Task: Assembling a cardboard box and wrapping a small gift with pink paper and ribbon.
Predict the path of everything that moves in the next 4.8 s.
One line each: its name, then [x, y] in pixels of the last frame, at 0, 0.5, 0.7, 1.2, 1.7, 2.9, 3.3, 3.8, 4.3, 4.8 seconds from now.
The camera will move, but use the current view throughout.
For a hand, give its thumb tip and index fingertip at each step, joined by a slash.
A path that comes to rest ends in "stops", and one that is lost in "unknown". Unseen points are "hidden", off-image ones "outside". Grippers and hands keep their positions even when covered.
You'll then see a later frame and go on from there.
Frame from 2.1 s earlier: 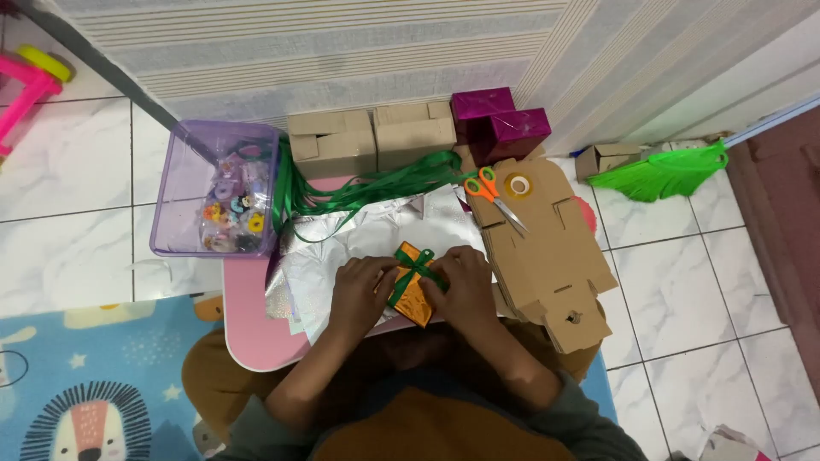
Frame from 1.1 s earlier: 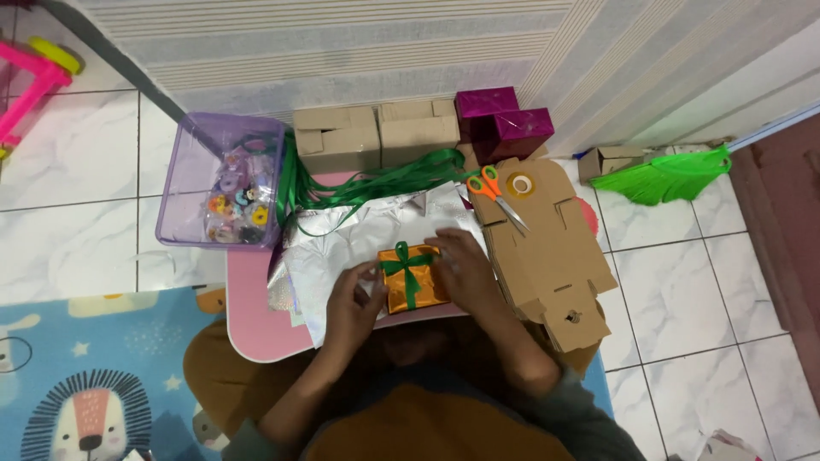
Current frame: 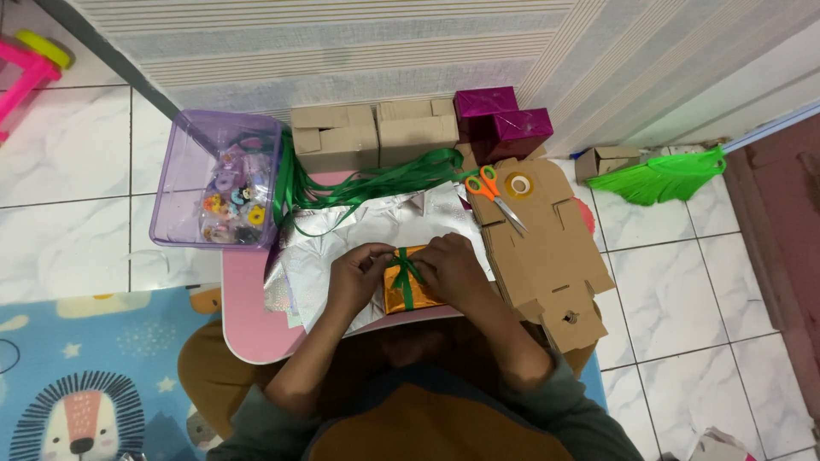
left hand: [387, 258]/[394, 251] [387, 257]/[398, 251] [389, 259]/[398, 252] [387, 261]/[397, 256] [416, 263]/[417, 249] [420, 257]/[422, 254] stops
right hand: [417, 264]/[412, 258] [410, 266]/[410, 263] [412, 266]/[412, 264] [448, 252]/[442, 248] [428, 256]/[425, 253] [432, 256]/[430, 253] [525, 220]/[524, 216] [482, 192]/[490, 178] [491, 192]/[499, 170] [487, 191]/[476, 189]

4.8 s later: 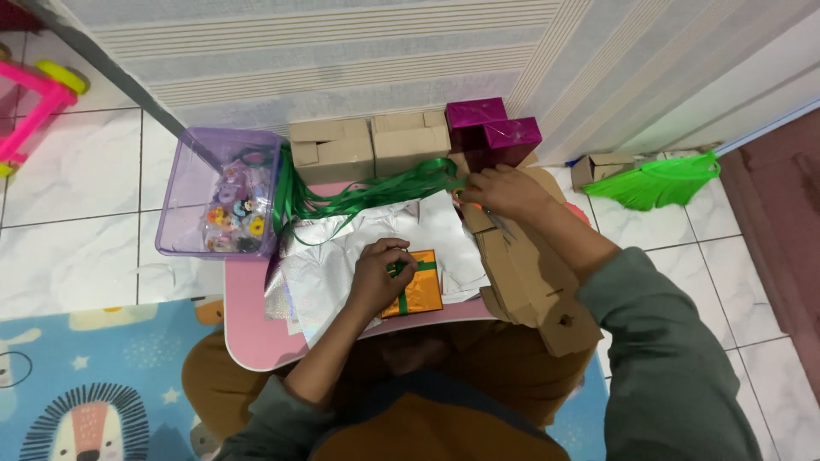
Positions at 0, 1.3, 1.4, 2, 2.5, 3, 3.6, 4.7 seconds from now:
orange-handled scissors: [488, 209] [516, 187] [518, 186] [492, 218] [485, 252] [437, 256] [415, 254] [450, 275]
right hand: [481, 199]/[470, 197] [524, 162]/[513, 165] [540, 169]/[529, 161] [511, 237]/[516, 223] [494, 280]/[503, 259] [446, 281]/[456, 251] [435, 273]/[438, 246] [472, 303]/[480, 279]

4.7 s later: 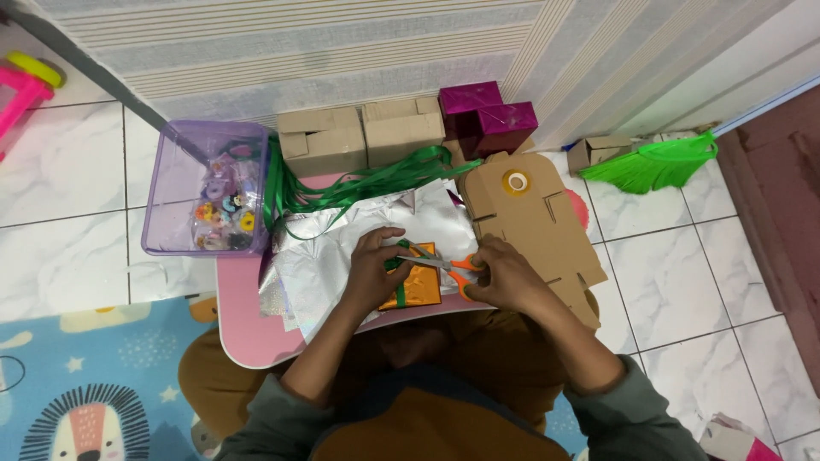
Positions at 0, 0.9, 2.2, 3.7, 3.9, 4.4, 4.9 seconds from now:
orange-handled scissors: [446, 265] [445, 266] [487, 238] [426, 233] [415, 229] [423, 224] [423, 226]
left hand: [412, 260]/[414, 256] [412, 259]/[415, 255] [376, 258]/[393, 246] [404, 262]/[402, 261] [406, 262]/[404, 261] [411, 260]/[408, 255] [409, 261]/[406, 254]
right hand: [469, 293]/[477, 268] [468, 291]/[476, 270] [494, 264]/[499, 256] [426, 263]/[435, 234] [415, 256]/[428, 230] [421, 253]/[432, 227] [422, 253]/[433, 227]

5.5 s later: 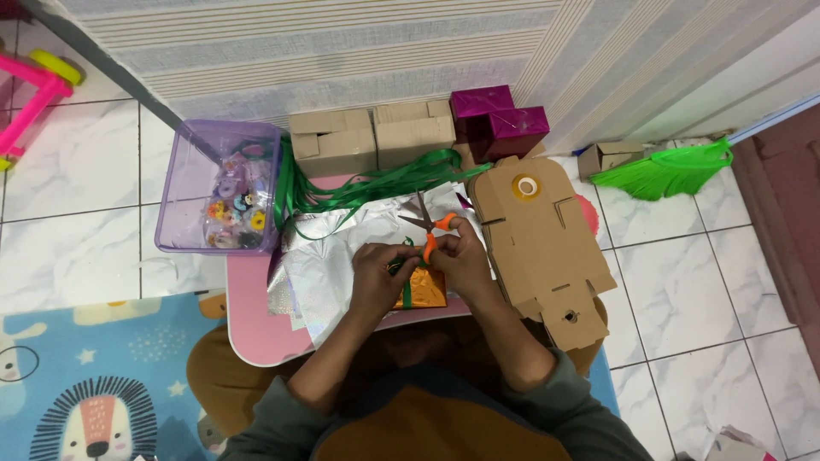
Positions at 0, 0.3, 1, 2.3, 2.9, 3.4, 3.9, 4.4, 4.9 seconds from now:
orange-handled scissors: [429, 227] [426, 232] [423, 232] [453, 268] [455, 268] stops
right hand: [430, 255]/[441, 227] [430, 255]/[442, 228] [428, 255]/[438, 228] [474, 297]/[479, 275] [478, 293]/[483, 272] [479, 294]/[485, 273] [483, 291]/[487, 272] [487, 291]/[491, 276] [486, 292]/[496, 281]

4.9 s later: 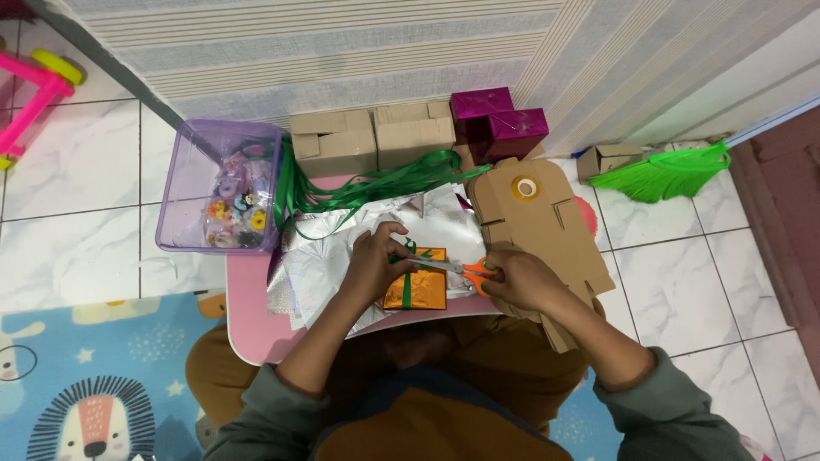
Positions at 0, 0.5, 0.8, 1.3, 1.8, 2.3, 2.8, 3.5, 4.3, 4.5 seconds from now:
orange-handled scissors: [459, 269] [499, 229] [505, 224] [490, 236] [501, 230] [492, 235] [481, 230] stops
left hand: [414, 266]/[406, 236] [415, 263]/[407, 236] [415, 267]/[414, 232] [419, 258]/[414, 223] [358, 214]/[347, 184] [409, 280]/[407, 244] [382, 272]/[376, 240] [386, 275]/[365, 239] [384, 277]/[378, 258] [384, 257]/[385, 241]
right hand: [484, 288]/[494, 278] [513, 258]/[515, 253] [522, 255]/[533, 241] [496, 267]/[504, 250] [515, 259]/[534, 240] [512, 252]/[510, 253] [430, 265]/[431, 251] [445, 242]/[440, 216] [403, 255]/[411, 258] [406, 258]/[411, 257]

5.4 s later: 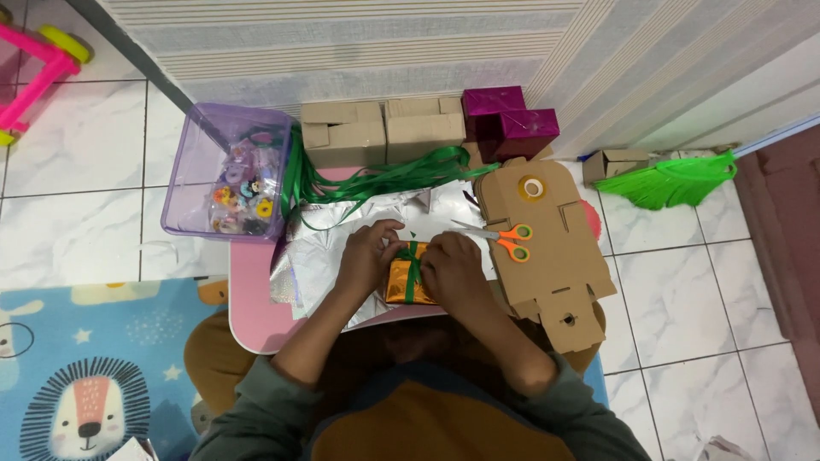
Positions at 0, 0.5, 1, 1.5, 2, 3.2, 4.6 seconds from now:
orange foil gift box with green bow: [416, 273] [416, 274] [415, 274] [416, 273] [436, 201] [420, 96] [420, 96]
orange-handled scissors: [496, 236] [496, 236] [496, 236] [496, 236] [496, 236] [496, 236] [510, 201]
left hand: [401, 245]/[401, 228] [404, 244]/[402, 225] [403, 242]/[400, 226] [374, 256]/[369, 242] [396, 220]/[398, 206] [390, 121]/[381, 93] [405, 251]/[410, 235]
right hand: [423, 263]/[425, 265] [424, 269]/[427, 268] [422, 269]/[423, 272] [455, 283]/[457, 258] [463, 232]/[480, 194] [453, 118]/[469, 79] [496, 207]/[505, 193]

